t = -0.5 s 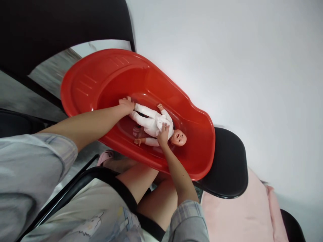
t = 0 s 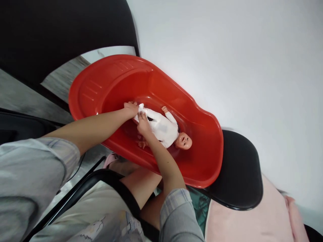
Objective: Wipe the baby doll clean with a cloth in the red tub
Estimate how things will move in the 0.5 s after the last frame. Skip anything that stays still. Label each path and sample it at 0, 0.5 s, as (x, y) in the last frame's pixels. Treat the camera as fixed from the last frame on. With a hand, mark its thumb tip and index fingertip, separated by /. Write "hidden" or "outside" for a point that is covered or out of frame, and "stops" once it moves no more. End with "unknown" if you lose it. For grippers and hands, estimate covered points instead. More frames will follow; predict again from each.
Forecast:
small white and pink cloth: (140, 110) (172, 115)
right hand: (141, 124)/(138, 114) (176, 120)/(173, 115)

